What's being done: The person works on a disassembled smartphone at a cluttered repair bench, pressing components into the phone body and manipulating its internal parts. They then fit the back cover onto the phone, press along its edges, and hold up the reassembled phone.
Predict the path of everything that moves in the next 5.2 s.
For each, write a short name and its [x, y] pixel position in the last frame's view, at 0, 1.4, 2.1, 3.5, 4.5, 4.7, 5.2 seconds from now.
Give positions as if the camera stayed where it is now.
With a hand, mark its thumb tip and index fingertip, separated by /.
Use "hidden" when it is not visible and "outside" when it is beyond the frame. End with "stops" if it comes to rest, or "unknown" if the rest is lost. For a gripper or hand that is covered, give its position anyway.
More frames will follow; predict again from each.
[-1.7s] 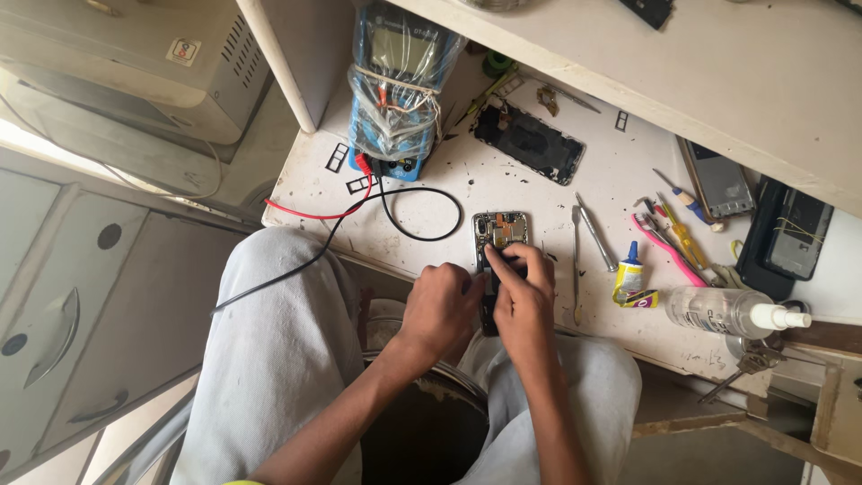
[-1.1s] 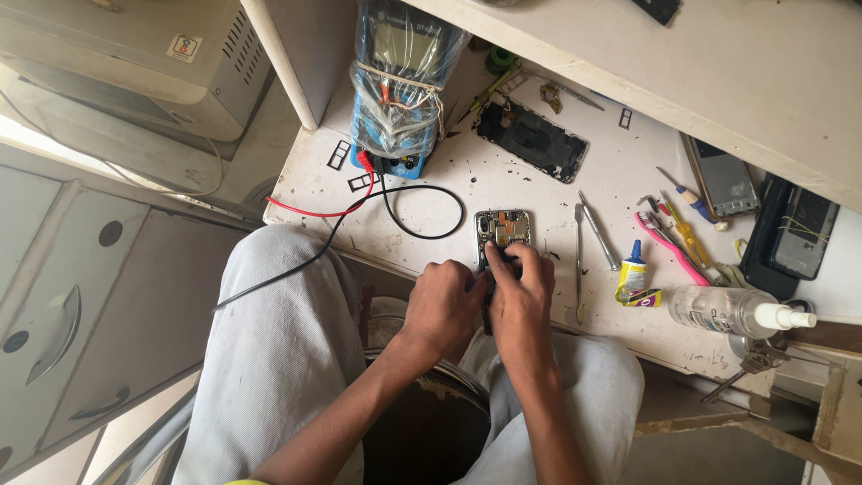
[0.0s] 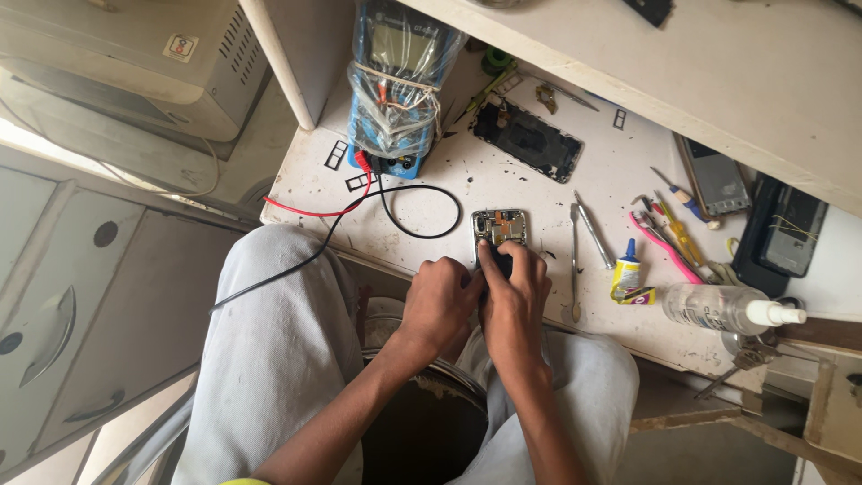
right hand: [491, 283]/[482, 244] [527, 285]/[521, 240] [519, 284]/[511, 242] [519, 293]/[518, 243] [515, 293]/[518, 245] [526, 292]/[515, 240] [523, 288]/[515, 245]

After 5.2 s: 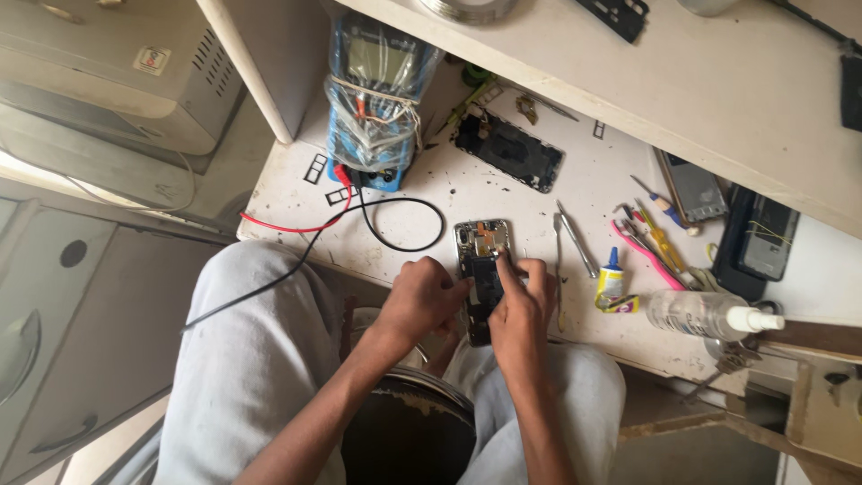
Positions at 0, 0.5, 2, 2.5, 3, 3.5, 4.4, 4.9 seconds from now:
left hand: [470, 282]/[450, 312] [470, 283]/[450, 312] [470, 283]/[450, 311] [471, 283]/[451, 311] [471, 282]/[450, 312] [475, 286]/[447, 305] [499, 333]/[496, 275] [496, 325]/[494, 265]
right hand: [508, 297]/[499, 255] [512, 295]/[502, 253] [503, 273]/[512, 253] [503, 265]/[510, 251] [498, 267]/[503, 251] [509, 306]/[513, 265] [511, 289]/[505, 247] [511, 286]/[503, 245]

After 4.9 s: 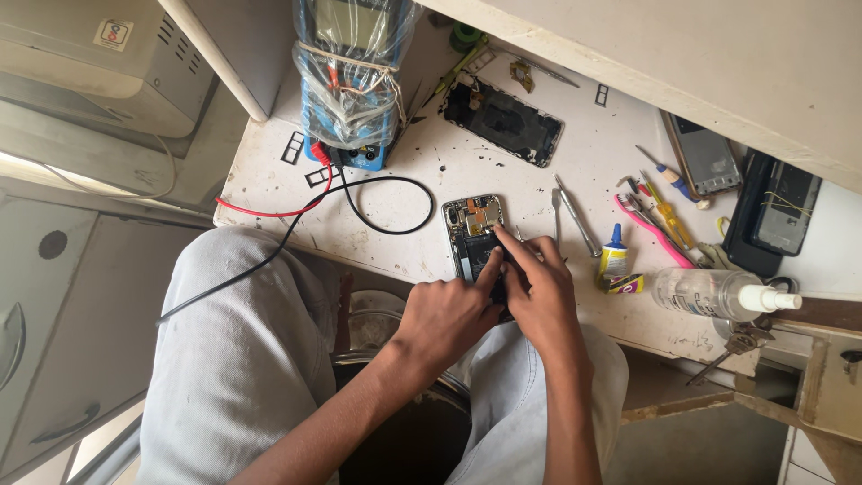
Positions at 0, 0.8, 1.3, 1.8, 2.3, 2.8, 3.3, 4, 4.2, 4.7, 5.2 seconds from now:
left hand: [494, 308]/[491, 246] [496, 311]/[490, 247] [500, 311]/[492, 244] [488, 310]/[487, 261] [499, 312]/[494, 243] [502, 307]/[494, 242] [485, 309]/[488, 261] [469, 296]/[474, 234] [469, 295]/[475, 235] [469, 288]/[476, 232] [484, 294]/[476, 235]
right hand: [509, 268]/[500, 225] [512, 277]/[493, 228] [512, 275]/[495, 228] [504, 284]/[495, 231] [525, 283]/[507, 230] [518, 265]/[502, 219] [501, 281]/[485, 227] [497, 287]/[488, 232] [500, 283]/[491, 231] stops

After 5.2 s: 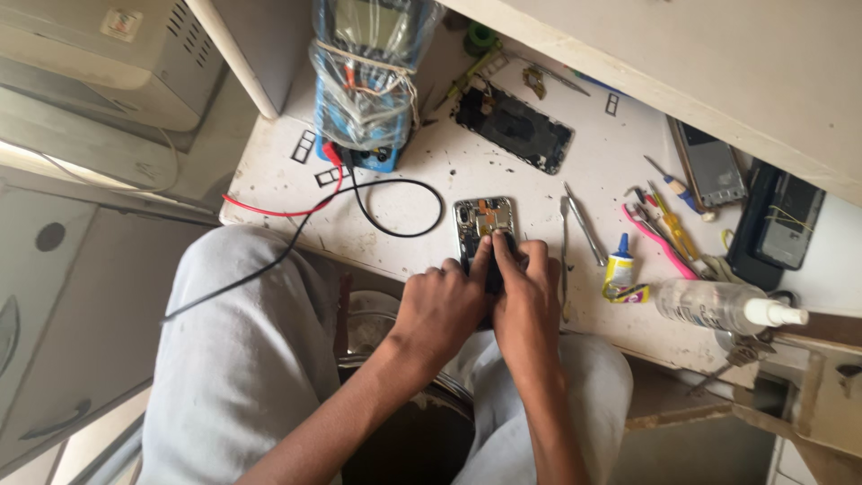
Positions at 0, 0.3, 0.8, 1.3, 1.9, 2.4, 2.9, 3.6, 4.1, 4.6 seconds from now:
left hand: [488, 299]/[481, 239] [481, 298]/[480, 237] [473, 295]/[483, 237] [471, 297]/[479, 237] [467, 297]/[479, 236] [464, 297]/[473, 234] [465, 305]/[474, 237] [468, 294]/[476, 236] stops

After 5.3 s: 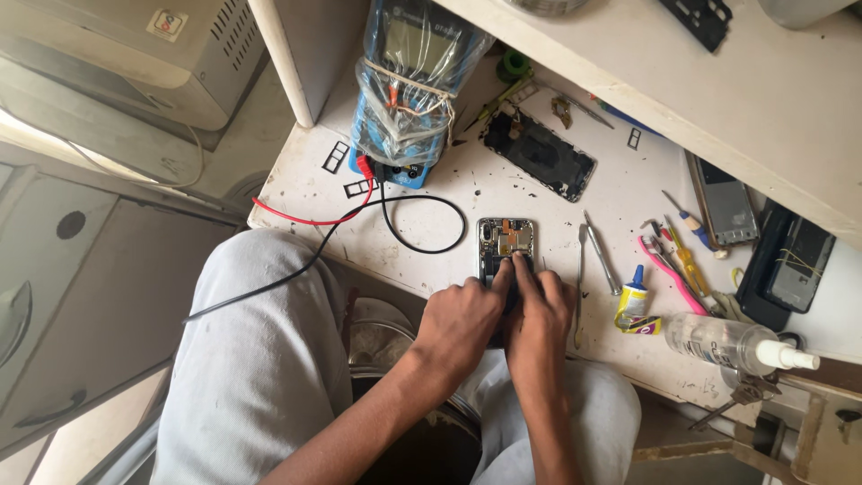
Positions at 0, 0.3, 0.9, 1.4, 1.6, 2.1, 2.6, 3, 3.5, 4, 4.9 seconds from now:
left hand: [488, 311]/[500, 257] [487, 312]/[499, 257] [498, 321]/[499, 259] [492, 312]/[498, 258] [485, 314]/[498, 257] [471, 310]/[480, 249] [497, 322]/[479, 250] [493, 320]/[487, 249] [484, 314]/[494, 256] stops

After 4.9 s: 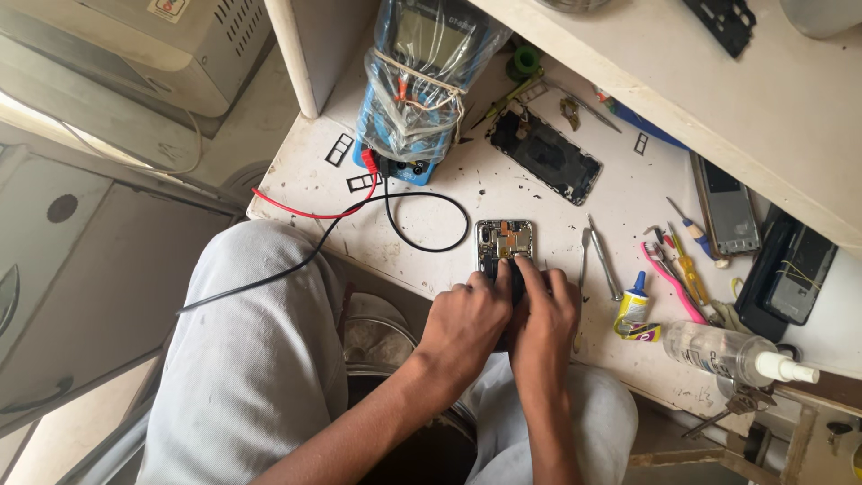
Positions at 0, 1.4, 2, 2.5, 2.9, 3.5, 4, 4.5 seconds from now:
left hand: [485, 316]/[495, 260] [493, 276]/[482, 258] [481, 287]/[488, 270] [479, 286]/[488, 264] [479, 283]/[488, 263] [480, 286]/[490, 260] [448, 303]/[461, 257] [481, 318]/[467, 258]
right hand: [523, 295]/[521, 255] [532, 301]/[523, 261] [524, 298]/[517, 261] [517, 299]/[514, 262] [515, 297]/[513, 260] [519, 300]/[521, 254] [519, 297]/[509, 256] [542, 290]/[538, 253]

